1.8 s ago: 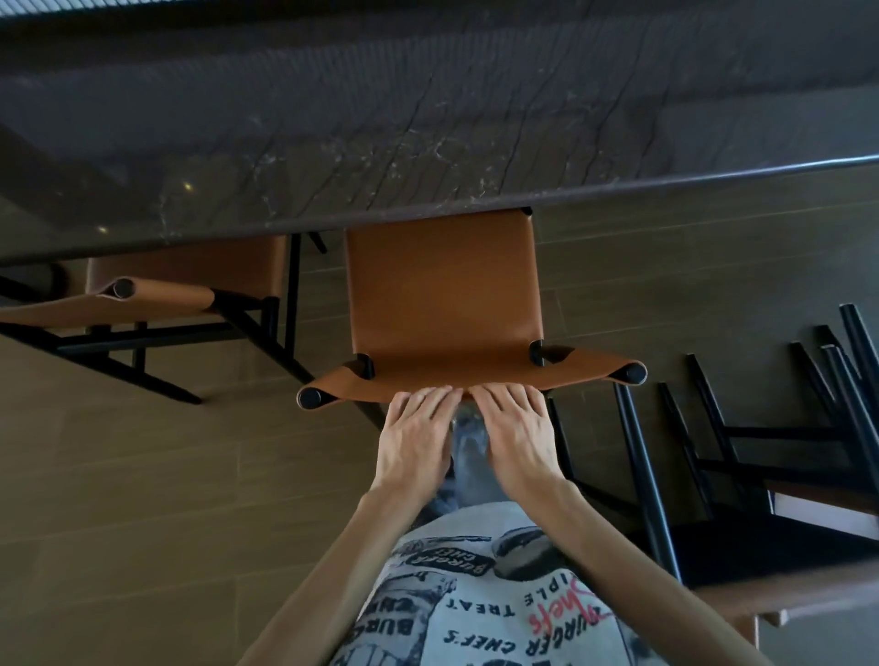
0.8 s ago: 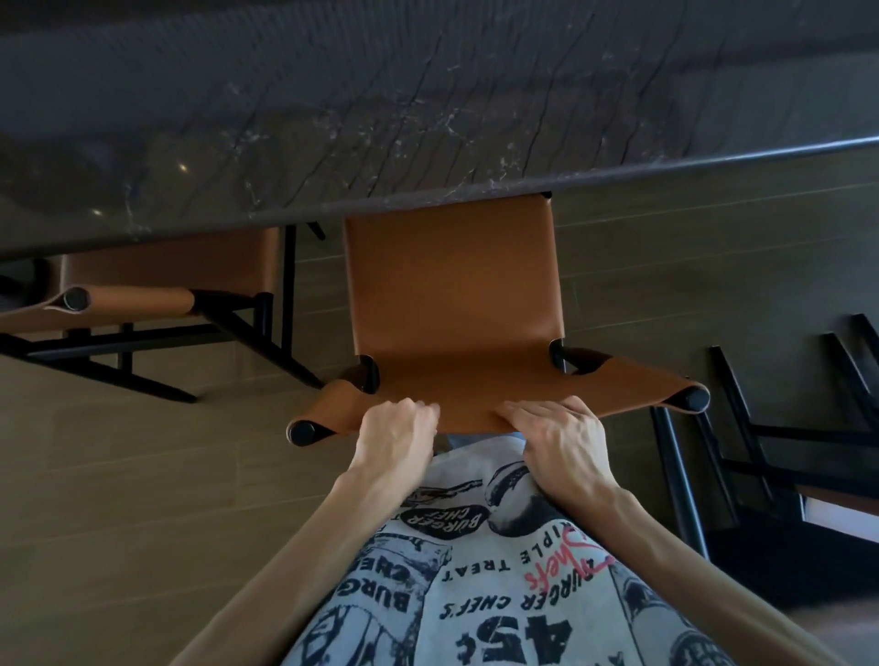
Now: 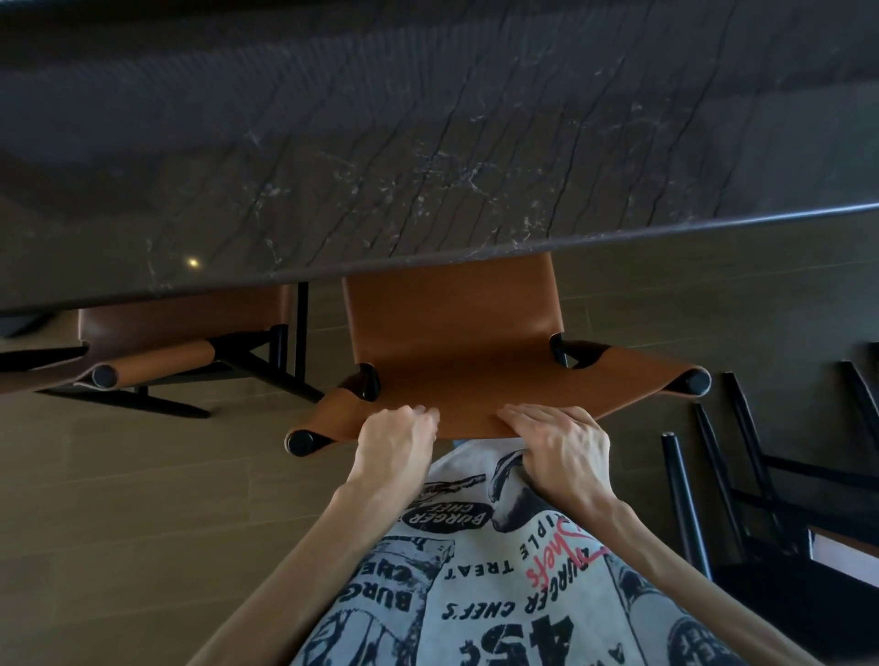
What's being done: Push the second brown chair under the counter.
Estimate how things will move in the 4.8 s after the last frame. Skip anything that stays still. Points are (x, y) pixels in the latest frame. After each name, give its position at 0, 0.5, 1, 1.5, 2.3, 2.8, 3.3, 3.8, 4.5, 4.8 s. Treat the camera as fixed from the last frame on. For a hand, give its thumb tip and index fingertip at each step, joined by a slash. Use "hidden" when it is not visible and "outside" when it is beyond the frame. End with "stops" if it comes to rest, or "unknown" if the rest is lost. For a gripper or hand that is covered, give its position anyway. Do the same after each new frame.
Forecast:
brown leather chair with black legs: (467, 364) (459, 344) (460, 336) (462, 333) (458, 322) (456, 314) stops
left hand: (407, 430)/(432, 410) (397, 369)/(422, 358) (395, 365)/(419, 355) (400, 354)/(422, 351) (390, 337)/(415, 322) (382, 319)/(408, 302) (369, 331)/(401, 301) (367, 342)/(397, 314) (363, 335)/(386, 316) (377, 335)/(396, 317)
right hand: (530, 443)/(506, 420) (510, 397)/(492, 373) (510, 364)/(492, 356) (514, 361)/(497, 353) (506, 341)/(486, 330) (502, 325)/(479, 308) (501, 302)/(474, 294) (505, 340)/(474, 309) (489, 337)/(458, 313) (500, 338)/(471, 312)

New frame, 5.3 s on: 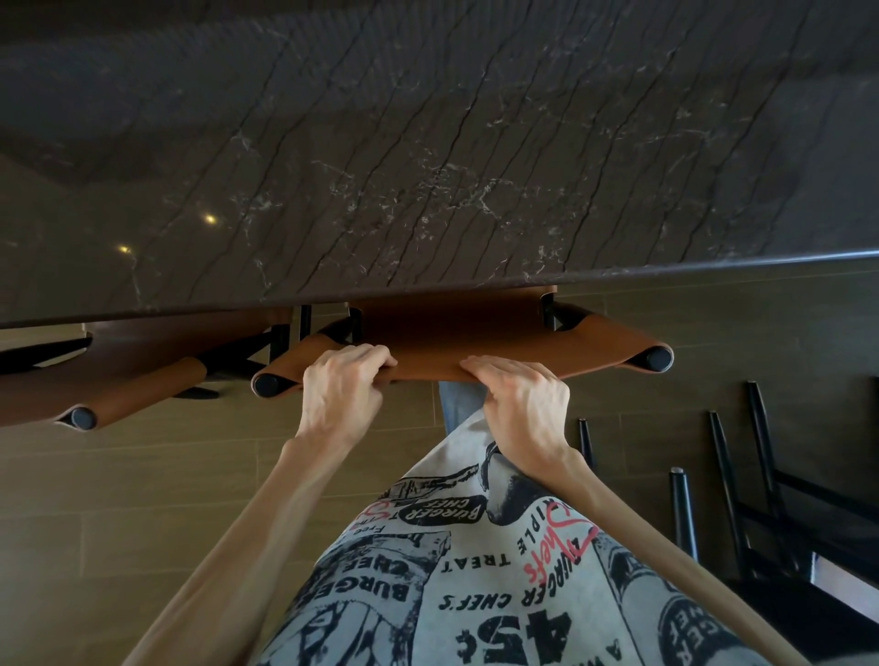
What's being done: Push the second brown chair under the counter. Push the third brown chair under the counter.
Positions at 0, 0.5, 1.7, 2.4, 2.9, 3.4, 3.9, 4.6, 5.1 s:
brown leather chair with black legs: (453, 334) (454, 332) (441, 299) stops
left hand: (355, 393)/(385, 368) (356, 395)/(385, 370) (343, 527)/(364, 487) outside outside outside outside outside outside
right hand: (497, 396)/(468, 365) (497, 401)/(469, 370) (535, 554)/(499, 508) outside outside outside outside outside outside

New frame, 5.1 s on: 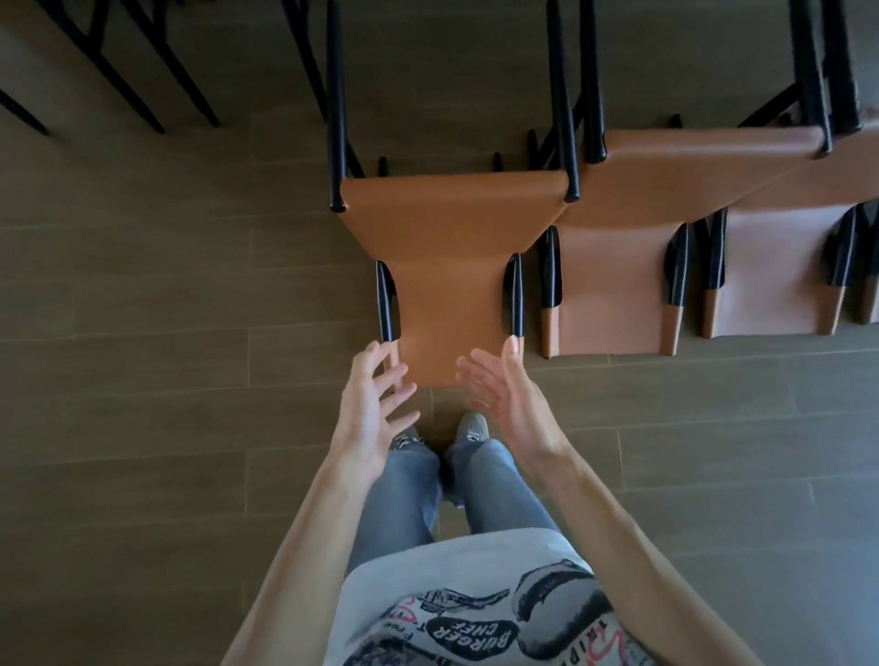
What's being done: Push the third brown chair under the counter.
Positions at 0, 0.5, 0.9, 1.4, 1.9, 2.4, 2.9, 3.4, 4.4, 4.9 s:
brown leather chair with black legs: (450, 254) (450, 254) (450, 254) (450, 254) (445, 295) (448, 211) (453, 48) outside outside outside
left hand: (375, 346)/(391, 343) (413, 374)/(423, 374) (413, 379)/(424, 381) (417, 383)/(430, 388) (416, 386)/(428, 385) (436, 341)/(431, 306) (420, 222)/(421, 143) (425, 29)/outside outside outside
right hand: (508, 343)/(469, 350) (469, 371)/(447, 377) (467, 378)/(446, 381) (464, 389)/(446, 392) (449, 382)/(442, 388) (454, 308)/(446, 310) (457, 144)/(445, 145) (474, 9)/outside outside outside

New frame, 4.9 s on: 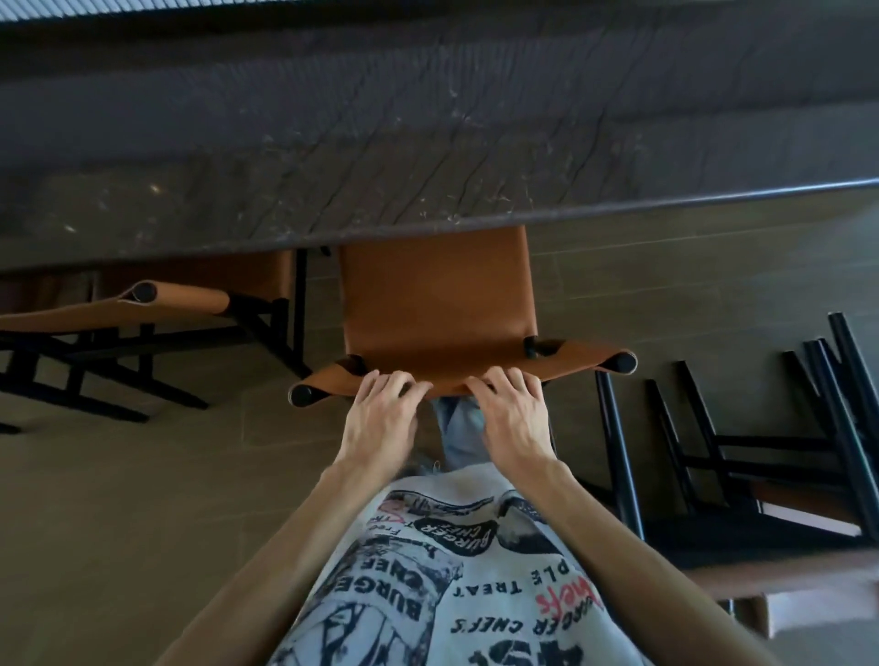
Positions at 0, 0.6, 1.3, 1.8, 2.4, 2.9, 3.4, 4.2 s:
brown leather chair with black legs: (445, 336) (440, 338) (434, 317) (428, 300) (431, 291) (427, 283) (427, 284) (423, 293)
left hand: (403, 414)/(425, 385) (368, 391)/(399, 372) (355, 345)/(381, 335) (349, 304)/(382, 284) (347, 270)/(378, 253) (340, 255)/(371, 237) (340, 256)/(368, 237) (335, 282)/(361, 260)
right hand: (492, 413)/(474, 387) (485, 396)/(462, 383) (468, 344)/(447, 333) (464, 311)/(445, 301) (451, 267)/(434, 260) (441, 248)/(425, 239) (454, 263)/(428, 244) (445, 278)/(423, 259)

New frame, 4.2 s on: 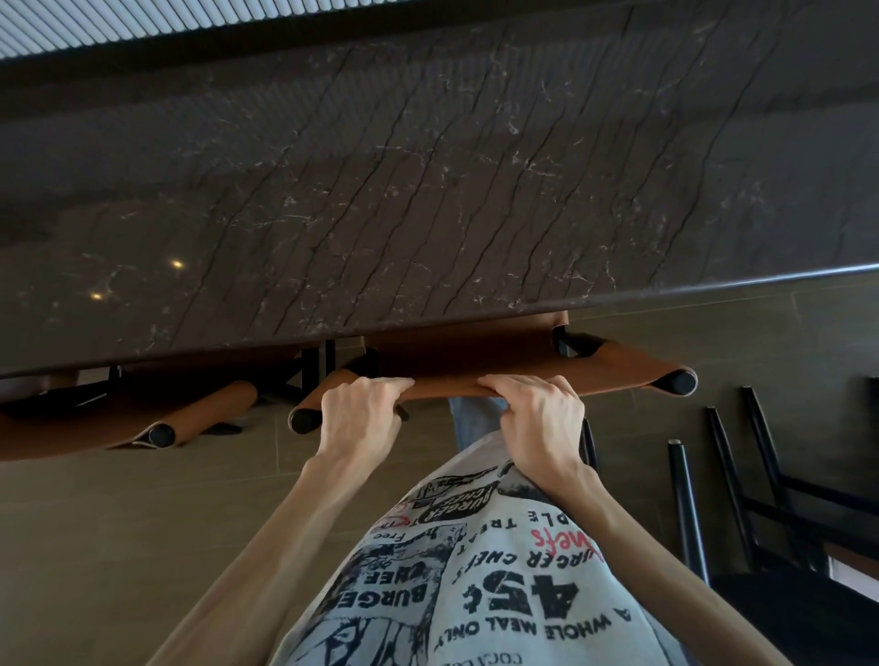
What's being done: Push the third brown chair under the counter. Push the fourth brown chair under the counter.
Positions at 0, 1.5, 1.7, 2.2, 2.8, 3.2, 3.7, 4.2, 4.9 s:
left hand: (379, 408)/(408, 374) (381, 413)/(408, 379) (382, 412)/(405, 381) (400, 467)/(399, 424) (415, 610)/(427, 570) outside outside outside outside
right hand: (514, 411)/(486, 382) (511, 425)/(484, 399) (512, 427)/(485, 401) (497, 460)/(495, 420) (581, 618)/(543, 572) outside outside outside outside

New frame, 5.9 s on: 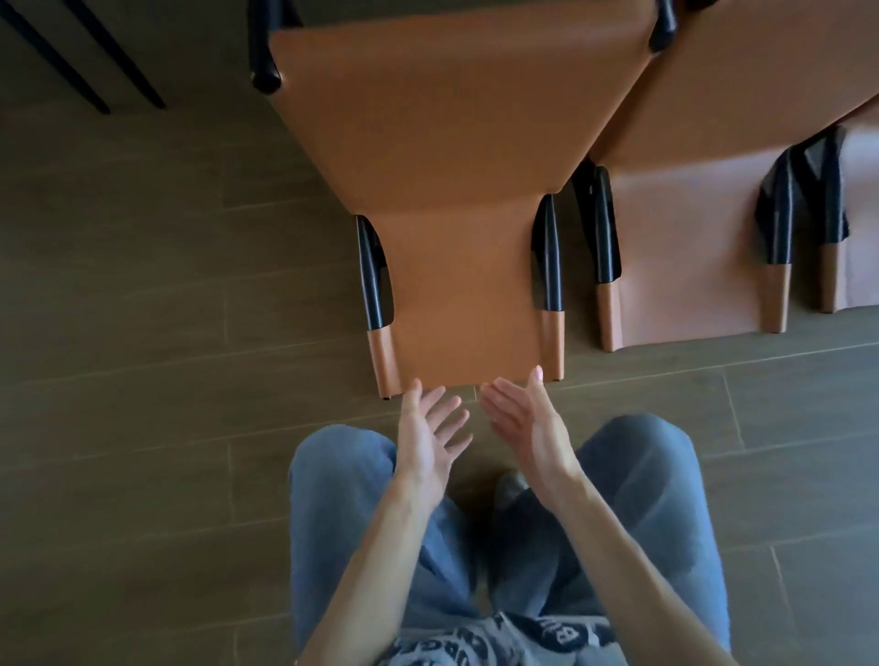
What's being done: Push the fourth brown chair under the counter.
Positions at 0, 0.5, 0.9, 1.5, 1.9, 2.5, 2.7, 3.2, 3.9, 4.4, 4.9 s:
brown leather chair with black legs: (457, 206) (457, 206) (457, 206) (458, 178) outside outside outside outside outside outside outside
left hand: (421, 384)/(450, 390) (438, 385)/(455, 391) (440, 386)/(456, 386) (440, 356)/(449, 351) (416, 201)/(439, 123) outside outside outside outside outside outside
right hand: (533, 371)/(491, 383) (509, 384)/(478, 392) (513, 386)/(485, 392) (492, 350)/(485, 350) (511, 115)/(497, 140) outside outside outside outside outside outside

